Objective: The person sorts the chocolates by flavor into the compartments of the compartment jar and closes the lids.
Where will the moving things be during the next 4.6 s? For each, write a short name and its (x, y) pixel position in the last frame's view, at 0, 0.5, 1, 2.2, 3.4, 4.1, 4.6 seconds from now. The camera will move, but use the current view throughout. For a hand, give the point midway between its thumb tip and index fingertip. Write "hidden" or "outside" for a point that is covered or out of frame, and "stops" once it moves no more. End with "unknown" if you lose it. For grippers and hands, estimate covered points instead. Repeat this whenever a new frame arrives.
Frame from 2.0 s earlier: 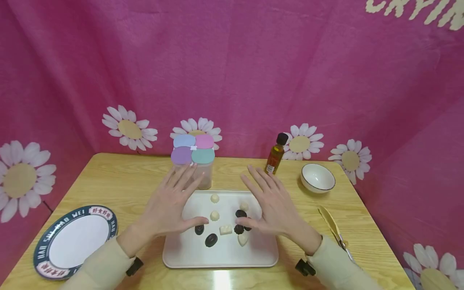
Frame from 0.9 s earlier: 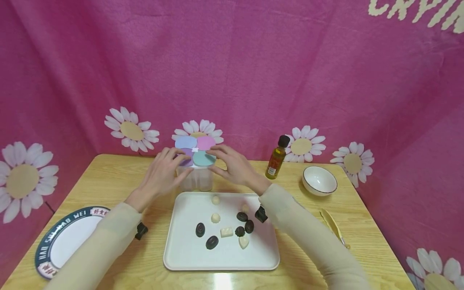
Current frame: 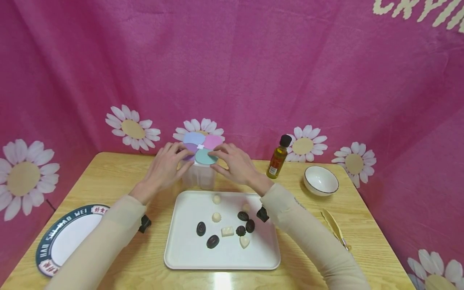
left hand: (198, 158) (200, 155) (201, 154) (201, 154) (206, 145) stops
right hand: (214, 160) (215, 161) (213, 162) (217, 157) (228, 149) (281, 192) (316, 225)

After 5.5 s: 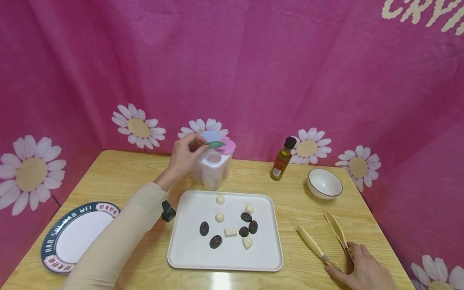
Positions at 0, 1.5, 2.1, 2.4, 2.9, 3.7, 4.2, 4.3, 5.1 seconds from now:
yellow-tipped metal tongs: (335, 251) (296, 230) (288, 235) (288, 234) (291, 221) (255, 167) (247, 161) (246, 161) (276, 199)
oval dark chocolate: (253, 227) (253, 227) (253, 227) (253, 226) (254, 211) (221, 158) (214, 154) (214, 154) (208, 184)
right hand: (336, 249) (301, 228) (294, 232) (293, 232) (297, 219) (263, 171) (254, 165) (254, 165) (284, 199)

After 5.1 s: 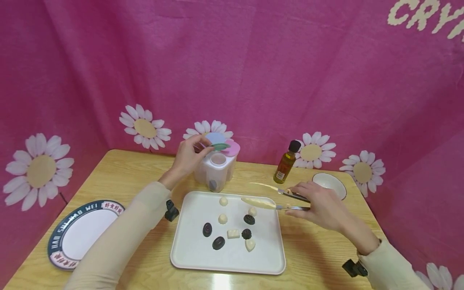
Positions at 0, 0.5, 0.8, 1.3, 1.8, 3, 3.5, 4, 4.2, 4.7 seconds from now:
yellow-tipped metal tongs: (281, 200) (286, 227) (284, 229) (276, 221) (270, 186) (264, 169) (284, 204) (282, 228) stops
oval dark chocolate: (249, 220) (249, 220) (249, 220) (243, 215) (233, 178) (219, 184) stops
right hand: (288, 201) (296, 227) (290, 228) (285, 220) (278, 188) (271, 173) (291, 204) (290, 226) (288, 229) (286, 227)

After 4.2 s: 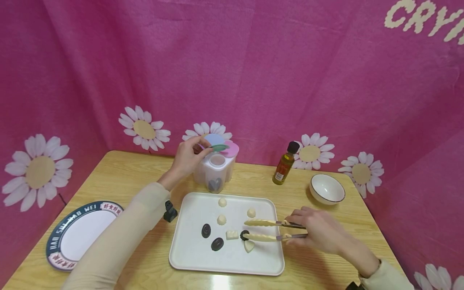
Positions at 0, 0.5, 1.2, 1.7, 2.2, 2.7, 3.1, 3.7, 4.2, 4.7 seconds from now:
yellow-tipped metal tongs: (279, 231) (277, 229) (276, 229) (273, 207) (264, 172) (251, 163) (254, 167) (251, 202) (240, 220) (234, 223)
round dark chocolate: (244, 235) (244, 232) (243, 228) (239, 202) (231, 164) (219, 157) hidden hidden hidden hidden
right hand: (287, 230) (285, 227) (284, 228) (281, 206) (272, 174) (259, 167) (262, 170) (261, 201) (249, 217) (243, 219)

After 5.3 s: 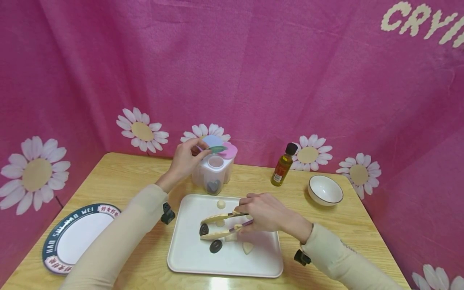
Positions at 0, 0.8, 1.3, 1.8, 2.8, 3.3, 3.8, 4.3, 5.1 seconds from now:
yellow-tipped metal tongs: (232, 223) (246, 196) (255, 169) (250, 165) (257, 213) (251, 236) (244, 237) (241, 235) (257, 189)
oval dark chocolate: (204, 230) (211, 196) (221, 162) (218, 159) hidden hidden hidden hidden hidden
oval dark chocolate: (216, 246) (216, 246) (216, 246) (216, 246) (216, 246) (216, 246) (215, 245) (212, 242) (222, 186)
right hand: (241, 220) (255, 197) (263, 172) (257, 167) (266, 212) (260, 231) (252, 232) (249, 229) (266, 190)

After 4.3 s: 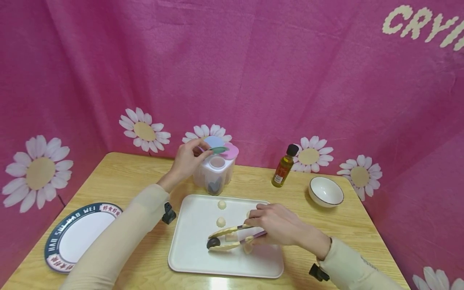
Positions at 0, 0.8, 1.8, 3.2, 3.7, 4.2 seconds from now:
yellow-tipped metal tongs: (242, 235) (258, 190) (249, 164) (299, 206) (316, 223) (321, 227)
oval dark chocolate: (213, 242) (223, 186) (218, 159) hidden hidden hidden
right hand: (250, 230) (267, 191) (256, 166) (306, 208) (321, 223) (325, 227)

